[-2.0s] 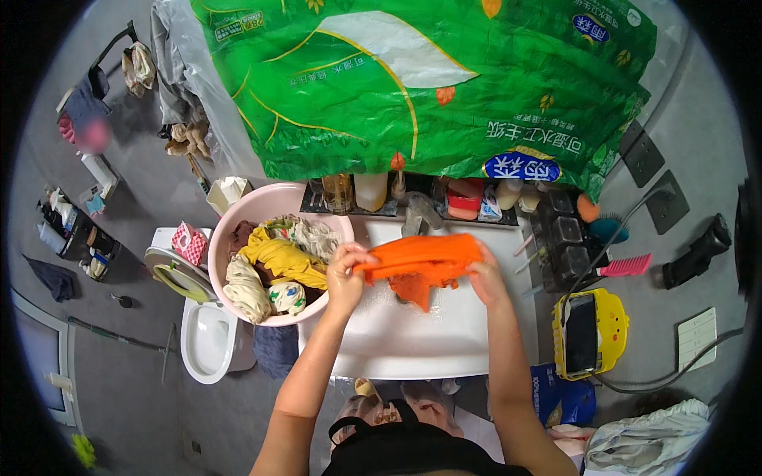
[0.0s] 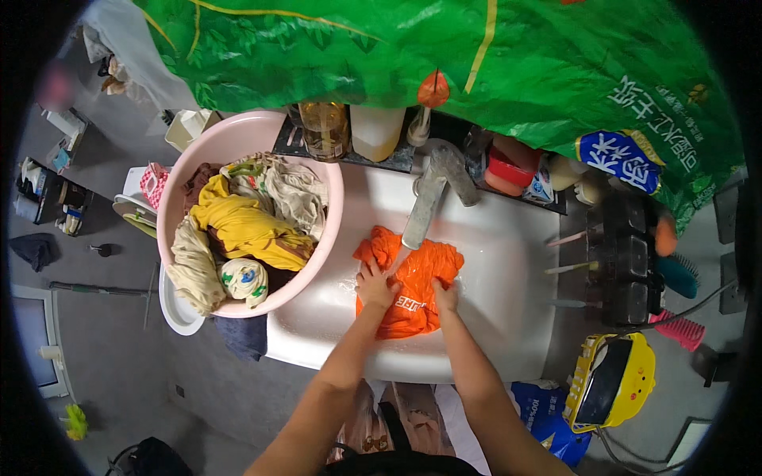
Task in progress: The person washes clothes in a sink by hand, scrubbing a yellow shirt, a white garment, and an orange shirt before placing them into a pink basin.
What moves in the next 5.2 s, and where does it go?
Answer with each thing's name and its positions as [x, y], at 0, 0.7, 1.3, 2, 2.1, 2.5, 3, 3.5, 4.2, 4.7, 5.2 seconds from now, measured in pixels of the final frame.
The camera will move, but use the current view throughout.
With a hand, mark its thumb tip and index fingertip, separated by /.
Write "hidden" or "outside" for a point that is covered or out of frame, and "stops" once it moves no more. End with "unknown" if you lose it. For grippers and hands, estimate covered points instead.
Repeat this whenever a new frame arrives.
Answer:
orange shirt: [408, 281] [396, 278] [404, 285] [412, 308] [410, 291] [403, 317] [392, 279] [386, 286] [386, 291] [390, 308] [386, 305]
left hand: [390, 284]/[377, 258] [416, 303]/[404, 303] [357, 318]/[349, 314] [404, 293]/[406, 278] [429, 303]/[427, 294] [398, 278]/[392, 274] [377, 268]/[382, 261] [362, 278]/[377, 279] [392, 289]/[382, 282] [396, 284]/[407, 290] [377, 284]/[384, 286]
right hand: [435, 279]/[442, 275] [403, 277]/[391, 272] [451, 295]/[457, 290] [417, 267]/[402, 274] [418, 266]/[401, 272] [411, 282]/[405, 286] [386, 316]/[404, 269] [397, 293]/[396, 272] [397, 273]/[381, 274] [398, 297]/[389, 287] [397, 292]/[395, 284]

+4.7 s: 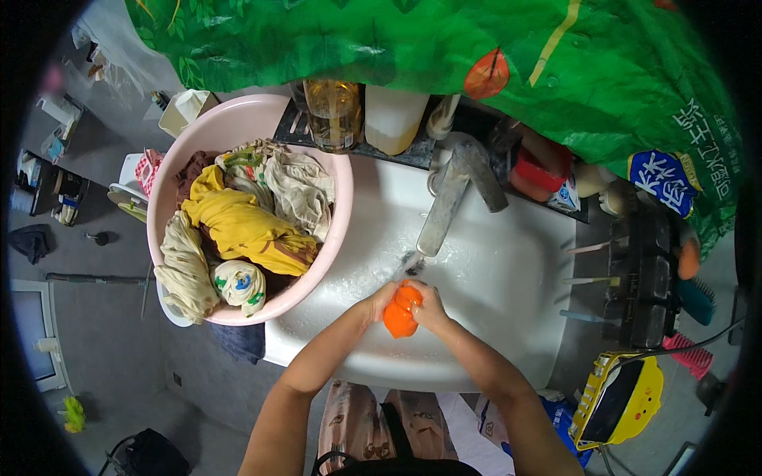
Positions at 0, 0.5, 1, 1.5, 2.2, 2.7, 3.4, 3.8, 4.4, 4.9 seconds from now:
orange shirt: [402, 311] [398, 306] [376, 313] [401, 273] [411, 302] [402, 299] [358, 297] [365, 294] stops
metal drain stopper: [413, 265] [413, 265] [416, 264] [484, 291] [477, 272] [477, 272] [455, 283] [470, 294] [482, 281] [506, 282]
left hand: [410, 284]/[421, 292] [389, 282]/[396, 284] [358, 289]/[363, 293] [417, 290]/[411, 281] [399, 291]/[398, 286] [405, 305]/[399, 284] [390, 303]/[378, 291] [417, 288]/[422, 272] [423, 282]/[430, 288] [395, 259]/[413, 260]
right hand: [411, 299]/[403, 287] [410, 293]/[409, 284] [414, 268]/[419, 257] [477, 294]/[486, 291] [437, 287]/[417, 291] [422, 281]/[403, 274] [440, 290]/[449, 272] [458, 302]/[463, 285] [493, 279]/[484, 278] [518, 285]/[508, 283]

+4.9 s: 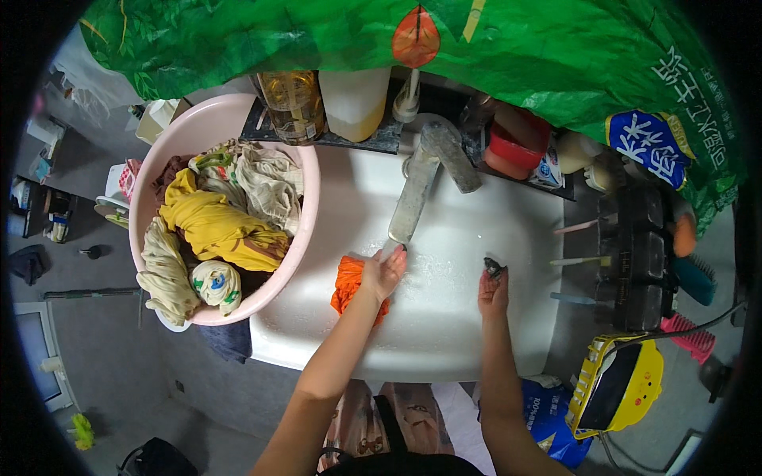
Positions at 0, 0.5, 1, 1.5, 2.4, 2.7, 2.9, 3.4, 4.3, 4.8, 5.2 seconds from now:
orange shirt: [349, 286] [349, 286] [349, 286] [361, 292] [359, 293] [364, 293] [406, 293] [463, 308] stops
metal drain stopper: [492, 267] [472, 278] [450, 279] [401, 255] stops
yellow shirt: [220, 226] [220, 226] [220, 226] [220, 226] [220, 226] [220, 226] [220, 226] [220, 226] [278, 328] [490, 328] [491, 266]
twisted cream garment: [164, 271] [164, 271] [164, 271] [164, 271] [164, 271] [164, 271] [164, 271] [164, 271] [196, 301] [435, 302] [446, 306]
left hand: [378, 249]/[396, 250] [370, 254]/[387, 251] [389, 267]/[389, 259] [377, 304]/[364, 274] [374, 304]/[360, 276] [370, 307]/[349, 283] [404, 303]/[394, 281] [320, 313]/[322, 301] [222, 348]/[176, 299] [432, 333]/[425, 295] [416, 324]/[420, 304]
right hand: [506, 270]/[496, 267] [485, 277]/[478, 283] [461, 277]/[456, 282] [399, 257]/[408, 251] [399, 267]/[397, 253] [401, 273]/[405, 259] [422, 288]/[400, 285] [408, 268]/[425, 246] [334, 336]/[338, 293] [478, 332]/[496, 316] [465, 299]/[470, 290]

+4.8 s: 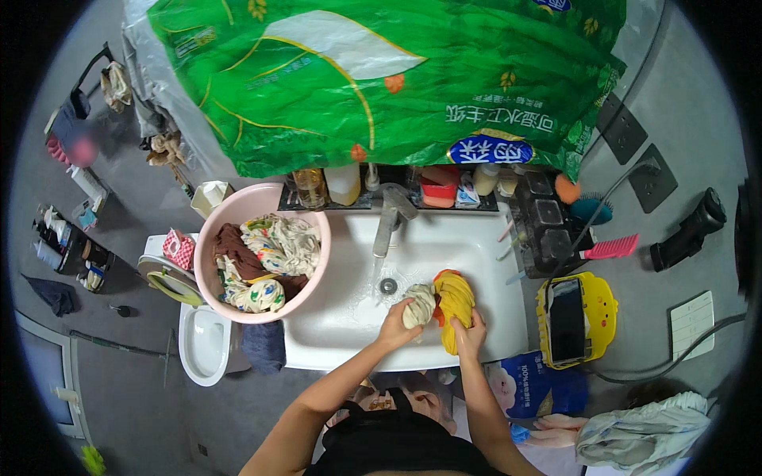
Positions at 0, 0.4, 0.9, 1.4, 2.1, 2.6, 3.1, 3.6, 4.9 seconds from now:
yellow shirt: [455, 305] [456, 276] [426, 300] [426, 300] [426, 300] [426, 300] [426, 300] [426, 300] hidden
white garment with green and blue print: [260, 295] [260, 295] [264, 294] [251, 291] [223, 322] [363, 301] [427, 280] [405, 289] hidden
off-white crumpled garment: [298, 244] [298, 244] [298, 244] [291, 240] [299, 254] [407, 308] [464, 276] stops
brown garment: [242, 253] [242, 253] [242, 253] [242, 253] [242, 253] [242, 253] [242, 253] [247, 261] [374, 290]
white garment with multicolor print: [265, 240] [265, 240] [265, 240] [265, 240] [265, 240] [265, 240] [265, 240] [265, 240] [410, 311]
left hand: [421, 328]/[411, 301] [410, 327]/[411, 313] [253, 317]/[250, 303] [263, 306]/[236, 290] [230, 330]/[222, 317] [374, 317]/[356, 299] [434, 293]/[425, 283] [278, 288]/[275, 280] [367, 318]/[364, 284]
right hand: [455, 320]/[467, 308] [449, 312]/[453, 306] [279, 298]/[279, 275] [288, 258]/[295, 235] [297, 261]/[300, 246] [405, 325]/[411, 306] [448, 305]/[463, 282] [341, 281]/[337, 266] [413, 333]/[419, 308]

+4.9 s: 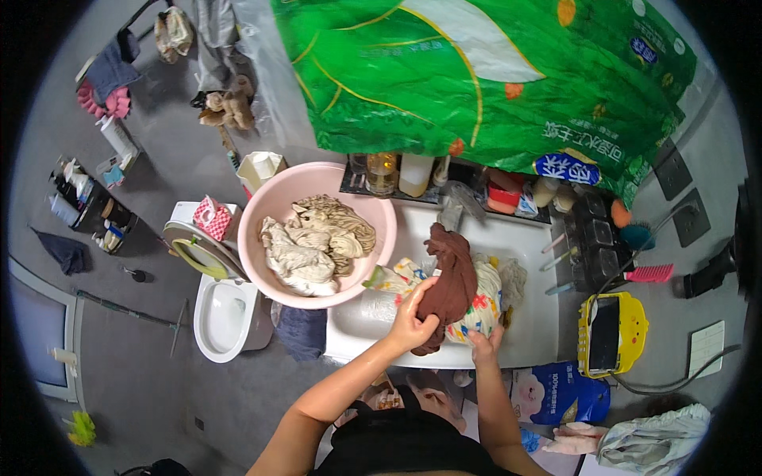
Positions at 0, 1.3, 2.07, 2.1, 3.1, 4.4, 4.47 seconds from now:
pink plastic basin: [317, 236] [317, 236] [317, 236] [317, 236] [315, 235] [296, 272] [305, 270]
brown garment: [448, 286] [383, 309] stops
white garment with multicolor print: [477, 309] [446, 286] [446, 286] [446, 286] [446, 286] hidden hidden
ivory white garment: [293, 256] [294, 252] [306, 242] [313, 240] [399, 273] stops
pale yellow patterned garment: [337, 221] [328, 227] [356, 243] [364, 244] [445, 305] stops
cream and tan striped clothes bundle: hidden hidden hidden hidden [326, 224] [320, 266] [333, 264]
left hand: [432, 313]/[434, 279] [300, 265]/[305, 243] [310, 265]/[294, 244] [317, 270]/[301, 247] [288, 286]/[271, 278] [257, 322]/[248, 309] [255, 319]/[247, 306]
right hand: [472, 332]/[477, 308] [343, 252]/[346, 227] [383, 270]/[375, 253] [394, 278]/[384, 259] [377, 268]/[393, 241] [327, 273]/[328, 252] [341, 274]/[341, 250]

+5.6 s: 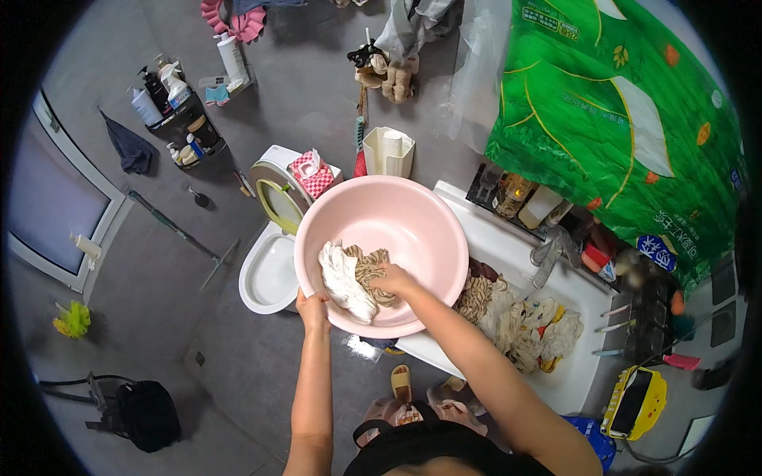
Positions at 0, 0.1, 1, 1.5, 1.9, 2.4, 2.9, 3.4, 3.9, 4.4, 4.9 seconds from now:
pink plastic basin: [381, 256] [381, 256] [392, 254] [383, 244] [391, 236] [489, 305] [516, 328] [518, 327] [519, 338] [489, 347] [458, 318]
tan striped garment: [373, 273] [378, 277] [477, 303] [477, 303] [477, 303] hidden hidden hidden hidden hidden hidden
plain white garment: [345, 281] [345, 281] [345, 281] [398, 276] [514, 343] [541, 384] [541, 384] [541, 384] hidden hidden hidden
left hand: [325, 295]/[316, 278] [324, 296]/[315, 281] [334, 291]/[325, 275] [327, 284]/[321, 270] [323, 272]/[317, 253] [440, 282]/[441, 262] [447, 306]/[447, 293] [458, 312]/[456, 296] [461, 323]/[460, 307] [418, 346]/[417, 326] [371, 383]/[355, 352]
right hand: [373, 285]/[380, 265] [383, 282]/[386, 265] [386, 276]/[391, 254] [407, 279]/[396, 272] [511, 351]/[515, 342] [547, 352]/[541, 347] [575, 353]/[571, 345] [579, 345]/[573, 338] [578, 356]/[572, 349] [548, 368]/[540, 358] [520, 367]/[522, 348]

